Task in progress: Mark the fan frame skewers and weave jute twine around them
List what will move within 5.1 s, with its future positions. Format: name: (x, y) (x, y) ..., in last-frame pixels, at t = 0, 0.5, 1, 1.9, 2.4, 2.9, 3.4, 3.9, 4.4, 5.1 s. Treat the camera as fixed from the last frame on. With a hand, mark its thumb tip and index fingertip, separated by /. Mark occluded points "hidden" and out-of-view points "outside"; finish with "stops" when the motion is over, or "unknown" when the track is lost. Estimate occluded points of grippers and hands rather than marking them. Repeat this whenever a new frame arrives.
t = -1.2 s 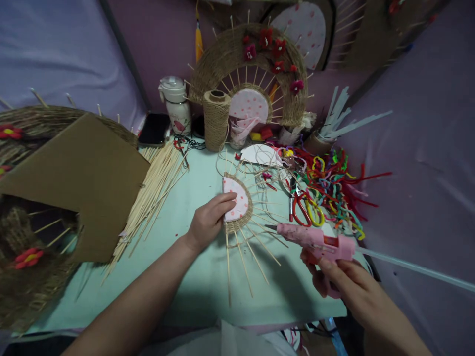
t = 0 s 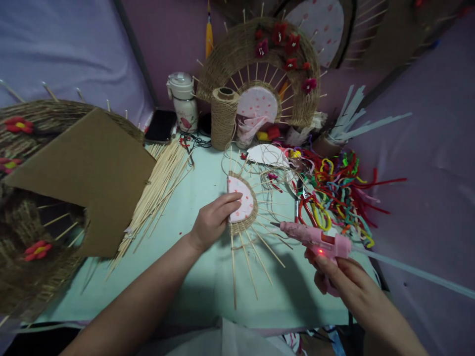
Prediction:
fan frame of wooden skewers with pink dotted center: (244, 205) (240, 199) (243, 203) (246, 206) (245, 204) (238, 198) (222, 192) (222, 196) (220, 192) (232, 195)
pink hot glue gun: (321, 243) (364, 263) (339, 257) (341, 264) stops
loose strand of jute twine: (270, 208) (270, 208) (270, 208) (268, 228) (266, 227) (263, 219) (253, 201) (252, 206) (257, 206) (256, 216)
left hand: (233, 212)/(244, 206) (236, 208)/(235, 197) (239, 213)/(239, 201) (241, 217)/(242, 204) (237, 215)/(239, 204) (234, 213)/(229, 199) (223, 208)/(217, 193) (222, 199)/(217, 196) (223, 205)/(216, 197) (231, 215)/(228, 204)
right hand: (315, 254)/(321, 289) (353, 271)/(353, 272) (333, 251)/(333, 239) (275, 221)/(272, 223) (272, 219)/(269, 222) (268, 213)/(267, 218) (262, 208)/(258, 207) (260, 216)/(257, 212) (257, 214)/(263, 204) (258, 213)/(258, 205)

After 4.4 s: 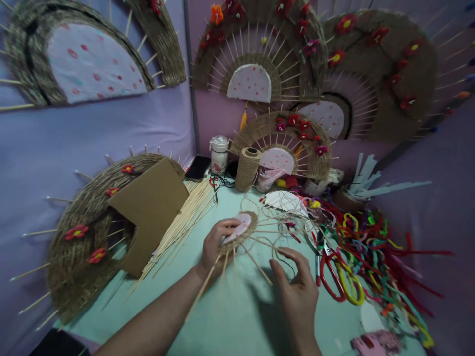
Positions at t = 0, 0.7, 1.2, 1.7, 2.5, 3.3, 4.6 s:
fan frame of wooden skewers with pink dotted center: (240, 230) (251, 236) (250, 235) (248, 234) (249, 235) (229, 222) (242, 232)
pink hot glue gun: (376, 345) (376, 345) (376, 345) (376, 345) (376, 345) (376, 345) (379, 355)
loose strand of jute twine: (273, 251) (273, 261) (271, 261) (270, 259) (270, 260) (248, 253) (252, 254)
left hand: (242, 244)/(237, 234) (248, 254)/(247, 244) (246, 253)/(246, 243) (246, 251)/(243, 242) (244, 253)/(242, 242) (232, 226)/(223, 220) (244, 243)/(235, 235)
right hand: (273, 259)/(280, 250) (274, 258)/(275, 250) (276, 259)/(276, 261) (274, 261)/(276, 260) (277, 263)/(274, 257) (258, 267)/(254, 263) outside

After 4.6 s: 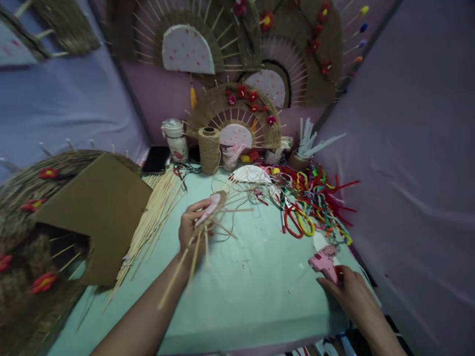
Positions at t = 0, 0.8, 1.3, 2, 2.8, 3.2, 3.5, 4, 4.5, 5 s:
pink hot glue gun: (325, 263) (301, 235) (277, 242) (278, 245) (293, 251) (286, 253) (279, 250) (283, 256) stops
left hand: (214, 218)/(205, 214) (210, 226)/(203, 217) (207, 225)/(203, 215) (210, 223)/(203, 214) (215, 215)/(211, 212) (203, 218)/(209, 216) (202, 222)/(210, 218) (197, 219)/(204, 211) (201, 217)/(205, 212) (204, 217)/(205, 212)
right hand: (321, 275)/(331, 271) (289, 245)/(284, 235) (262, 248)/(257, 236) (265, 248)/(260, 234) (297, 259)/(295, 257) (286, 260)/(289, 258) (283, 262)/(287, 256) (319, 281)/(321, 268) (344, 293)/(364, 281) (352, 300)/(374, 282)

